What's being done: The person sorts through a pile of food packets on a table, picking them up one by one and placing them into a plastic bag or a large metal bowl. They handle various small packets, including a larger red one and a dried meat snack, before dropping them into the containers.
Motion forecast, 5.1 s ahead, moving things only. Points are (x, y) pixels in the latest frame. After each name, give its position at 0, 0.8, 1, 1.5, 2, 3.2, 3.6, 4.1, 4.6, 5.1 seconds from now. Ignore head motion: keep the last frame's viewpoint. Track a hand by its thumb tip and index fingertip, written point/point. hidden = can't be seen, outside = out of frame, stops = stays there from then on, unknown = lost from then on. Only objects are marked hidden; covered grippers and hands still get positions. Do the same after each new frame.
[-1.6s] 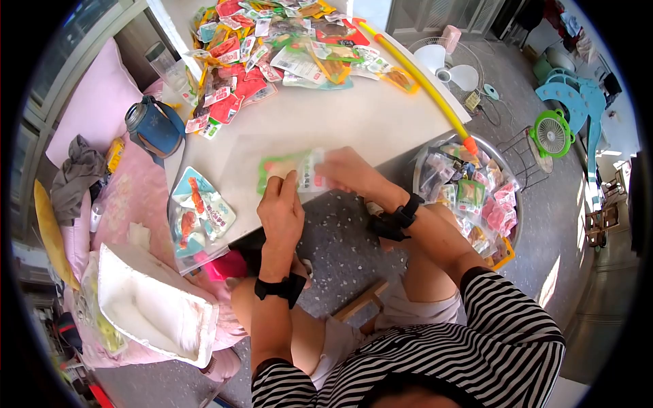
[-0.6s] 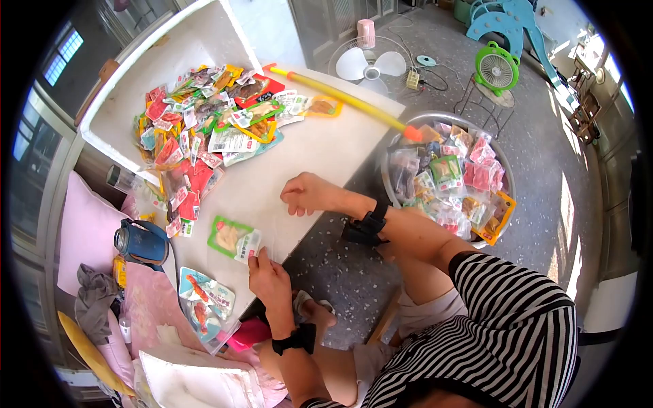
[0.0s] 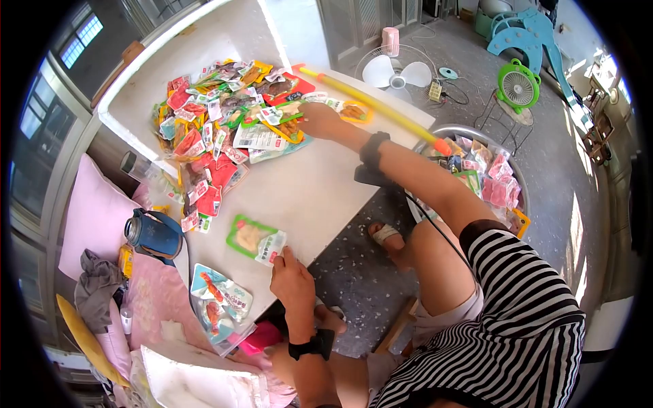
clear plastic bag: (253, 243) (254, 247) (255, 248) (256, 247) (255, 248) (251, 257) (248, 259) (249, 267) stops
small green snack packet: (256, 240) (255, 244) (256, 245) (257, 244) (254, 244) (239, 247) (242, 248) stops
green snack packet with white label: (281, 111) (308, 153) (319, 174) (332, 158) (307, 235) (260, 258) (250, 260) (251, 269) stops
green snack packet with red dot: hidden (252, 117) (252, 117) (252, 117) (252, 117) (252, 117) (252, 117) (252, 117) (252, 117) (326, 188)
orange-edged dried meat packet: (285, 125) (289, 170) (293, 193) stops
white printed packet: (259, 138) (267, 154) (281, 163) stops
light blue and white packet: (278, 151) (269, 180) (265, 184) stops
left hand: (296, 264)/(287, 248) (290, 266)/(288, 258) (289, 269)/(289, 270) (287, 265)/(284, 273) (283, 265)/(280, 262) (282, 266)/(277, 257) (282, 266)/(279, 257) (284, 266)/(283, 261) (290, 265)/(287, 265) (290, 266)/(287, 268)
right hand: (300, 126)/(301, 111) (306, 181)/(308, 167) (316, 206)/(317, 180) (342, 162)/(346, 162) (315, 224)/(312, 228) (291, 253)/(295, 260) (275, 257)/(273, 264) (292, 212)/(297, 221) (269, 138)/(271, 132) (330, 213)/(333, 201)

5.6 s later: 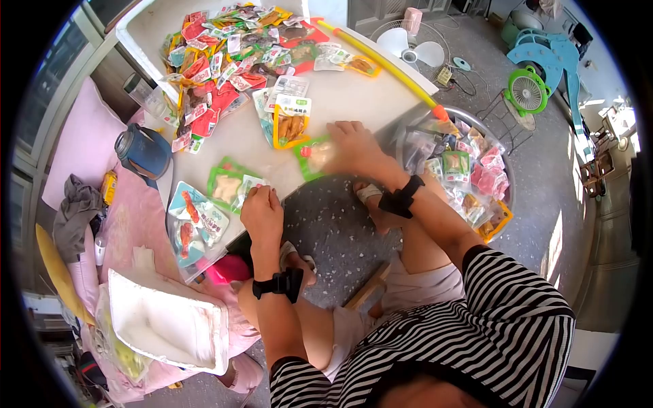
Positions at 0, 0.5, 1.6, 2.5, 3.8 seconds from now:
clear plastic bag: (236, 186) (238, 182) (235, 180) (238, 179) (358, 229)
green snack packet with red dot: (322, 156) (321, 182) (233, 176) (236, 170) hidden
left hand: (271, 192)/(269, 194) (267, 189)/(265, 185) (266, 193)/(263, 181) (276, 196)/(268, 187) (282, 220)/(276, 216)
right hand: (330, 163)/(331, 129) (320, 178)/(316, 178) (271, 177)/(263, 171) (298, 147)/(300, 149) (300, 217)/(307, 207)

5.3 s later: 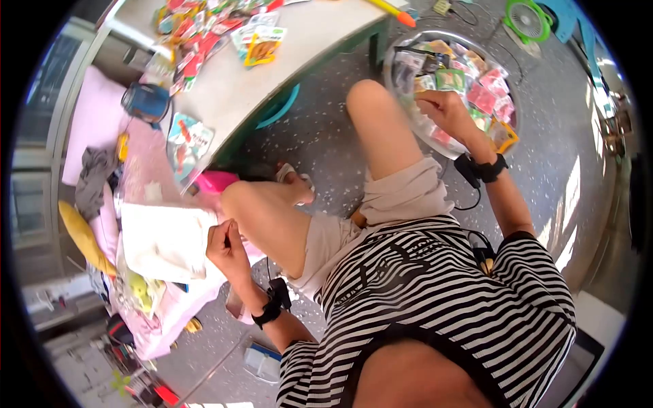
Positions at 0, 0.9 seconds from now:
clear plastic bag: (418, 114) (491, 128)
green snack packet with red dot: (416, 112) (492, 126)
left hand: (233, 224)/(232, 221) (186, 259)/(186, 263)
right hand: (423, 104)/(419, 102) (373, 137)/(372, 134)

